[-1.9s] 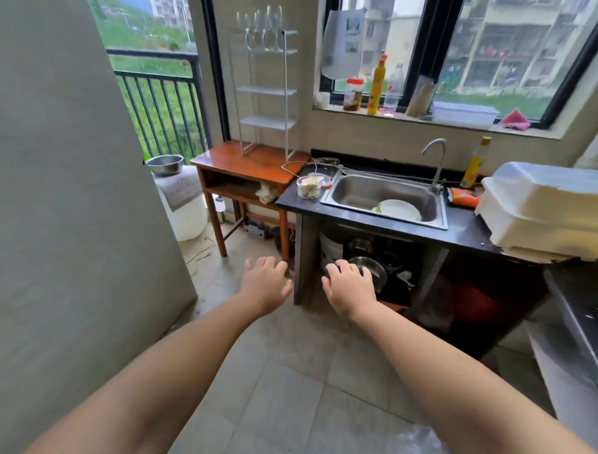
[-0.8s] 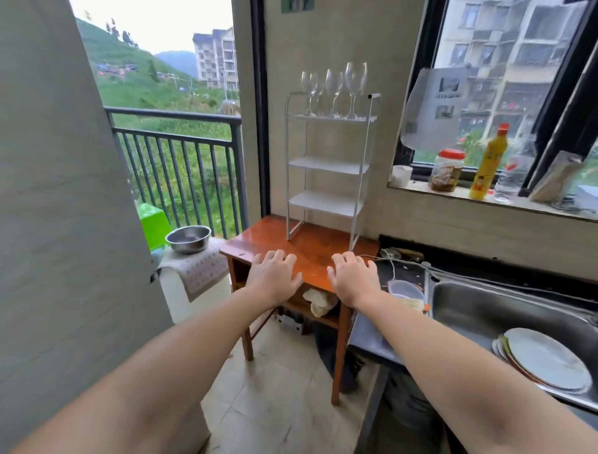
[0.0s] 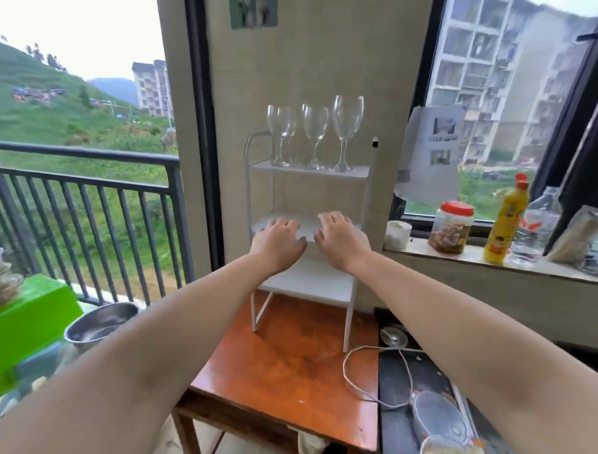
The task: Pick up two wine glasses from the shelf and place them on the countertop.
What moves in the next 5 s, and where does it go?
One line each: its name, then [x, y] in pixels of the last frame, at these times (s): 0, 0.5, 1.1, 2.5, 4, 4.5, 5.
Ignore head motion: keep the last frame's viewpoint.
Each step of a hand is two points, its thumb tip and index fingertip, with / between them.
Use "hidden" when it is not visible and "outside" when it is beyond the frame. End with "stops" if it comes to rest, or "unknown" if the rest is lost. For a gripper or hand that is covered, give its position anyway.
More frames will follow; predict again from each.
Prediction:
small clear wine glass: [317, 136] [317, 136] [315, 136] [265, 357] hidden hidden hidden
large clear wine glass: [346, 131] [346, 131] [346, 131] [355, 368] hidden hidden hidden
left hand: [302, 235]/[294, 226] [304, 150]/[301, 162] [311, 151]/[315, 160] [272, 373]/[276, 387] unknown
right hand: [317, 227]/[321, 217] [339, 150]/[345, 154] [340, 147]/[336, 153] [341, 389]/[329, 398] unknown

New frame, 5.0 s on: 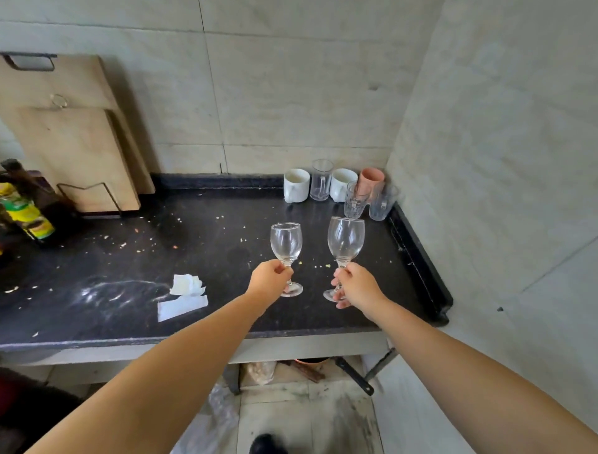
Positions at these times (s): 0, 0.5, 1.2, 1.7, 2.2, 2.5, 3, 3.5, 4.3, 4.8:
small clear wine glass: [287, 256] [288, 206] [301, 196] [302, 201] [303, 200] [303, 200] [303, 200] hidden hidden hidden
large clear wine glass: [343, 255] [337, 209] [327, 201] [327, 206] [325, 204] [325, 204] [325, 204] hidden hidden hidden
left hand: [287, 270]/[289, 278] [288, 219]/[290, 223] [302, 203]/[305, 208] [301, 208]/[303, 211] [296, 211]/[293, 206] [292, 197]/[289, 190] [271, 159]/[269, 151] [187, 246]/[175, 237] unknown
right hand: [340, 270]/[334, 273] [332, 216]/[328, 219] [320, 204]/[317, 207] [320, 209]/[319, 210] [325, 208]/[328, 204] [334, 201]/[344, 192] [324, 167]/[313, 150] [238, 209]/[218, 200] unknown

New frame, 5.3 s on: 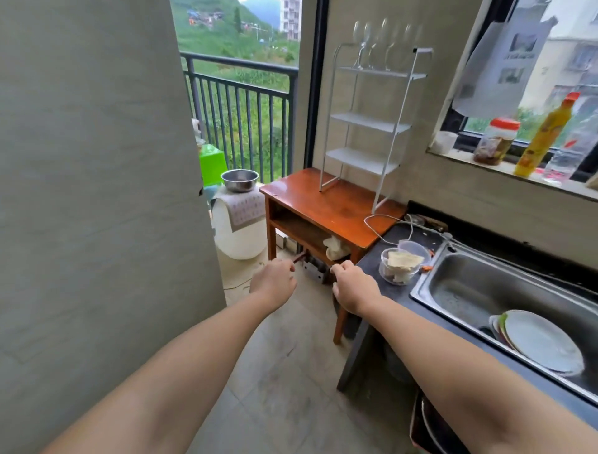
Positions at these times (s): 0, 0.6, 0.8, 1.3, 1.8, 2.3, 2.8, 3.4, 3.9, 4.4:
small clear wine glass: [360, 44] [360, 44] [360, 44] [360, 44] [360, 44] [359, 43] [341, 59] [305, 159] [327, 241] outside
small clear wine glass: [409, 47] [409, 47] [409, 47] [409, 47] [409, 47] [404, 43] [368, 53] [333, 163] [346, 269] outside
left hand: [293, 272]/[294, 270] [284, 173]/[288, 173] [305, 153]/[308, 155] [348, 75]/[350, 80] [361, 59]/[361, 59] [364, 52]/[363, 55] [345, 69]/[346, 74] [307, 168]/[304, 172] [325, 253]/[319, 254] outside
right hand: [335, 280]/[332, 270] [315, 178]/[319, 175] [334, 156]/[338, 154] [366, 69]/[368, 68] [397, 58]/[399, 53] [395, 47]/[398, 51] [364, 59]/[360, 66] [332, 169]/[327, 170] [340, 275]/[336, 275] outside

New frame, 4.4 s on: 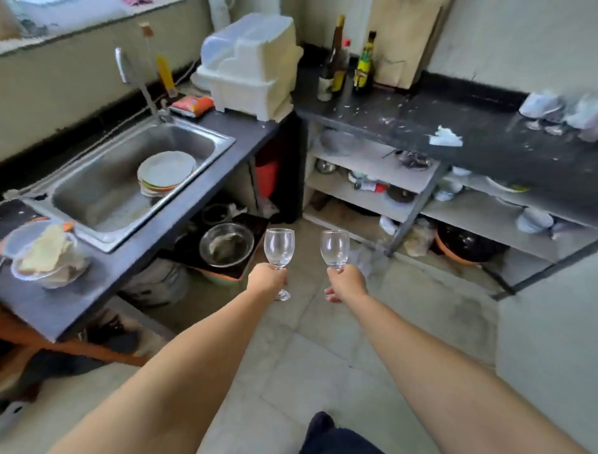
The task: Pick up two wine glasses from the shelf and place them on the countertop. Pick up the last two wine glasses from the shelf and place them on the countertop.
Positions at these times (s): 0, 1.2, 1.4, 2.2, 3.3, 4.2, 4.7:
small clear wine glass: [279, 260] [529, 147] [557, 140] outside outside outside hidden
small clear wine glass: [335, 260] [581, 173] outside outside outside outside hidden
left hand: [284, 276]/[289, 285] [518, 161]/[523, 162] [551, 150]/[553, 153] outside/[596, 144] [585, 140]/[577, 140] [446, 146]/[435, 145] [331, 218]/[315, 220]
right hand: [332, 271]/[332, 277] [575, 172]/[568, 175] outside/[592, 164] outside outside [475, 148]/[466, 142] [345, 203]/[334, 198]

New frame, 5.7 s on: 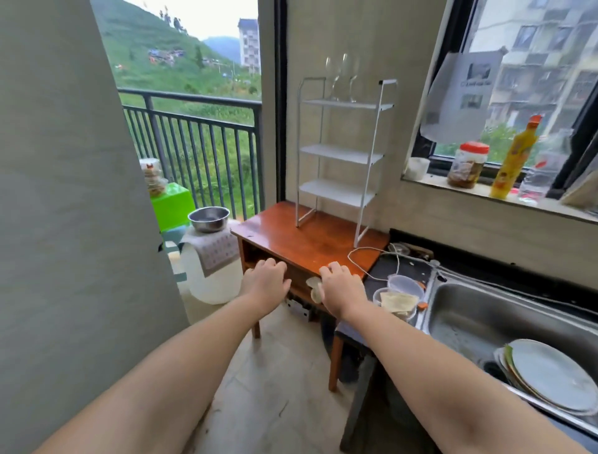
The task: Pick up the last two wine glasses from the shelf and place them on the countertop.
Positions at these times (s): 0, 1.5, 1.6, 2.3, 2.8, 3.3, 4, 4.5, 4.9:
small clear wine glass: [334, 78] [334, 78] [333, 77] [335, 72] [303, 78] [289, 163] [343, 366] outside hidden
large clear wine glass: [350, 77] [350, 77] [352, 77] [355, 72] [328, 73] [315, 167] [372, 447] outside hidden
left hand: [289, 275]/[284, 271] [330, 90]/[327, 93] [333, 88]/[330, 94] [330, 85]/[331, 90] [301, 92]/[303, 99] [288, 174]/[286, 181] [335, 377]/[327, 384] outside unknown
right hand: [319, 282]/[322, 273] [344, 85]/[349, 93] [346, 88]/[351, 94] [352, 85]/[350, 89] [322, 85]/[325, 93] [311, 175]/[313, 182] outside outside unknown

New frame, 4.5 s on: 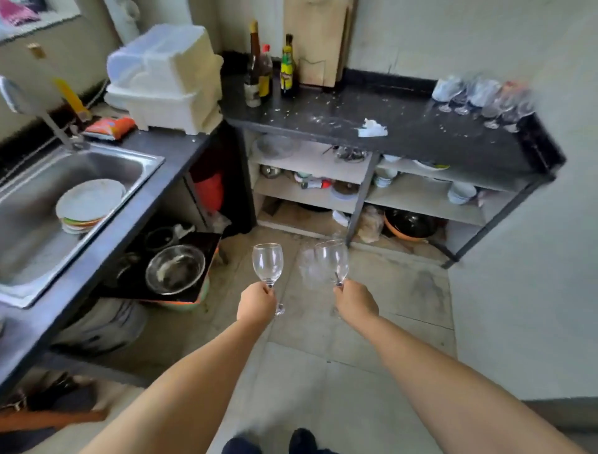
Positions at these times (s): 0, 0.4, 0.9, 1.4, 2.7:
small clear wine glass: [269, 275] [353, 218] [410, 159] [453, 126] [456, 101]
large clear wine glass: [335, 272] [397, 235] [451, 172] [493, 132] [478, 107]
left hand: [264, 292]/[267, 302] [341, 239]/[344, 244] [396, 177]/[399, 182] [442, 144]/[444, 148] [453, 112]/[450, 119]
right hand: [338, 284]/[340, 290] [400, 247]/[399, 256] [447, 185]/[446, 193] [490, 146]/[486, 154] [471, 118]/[468, 121]

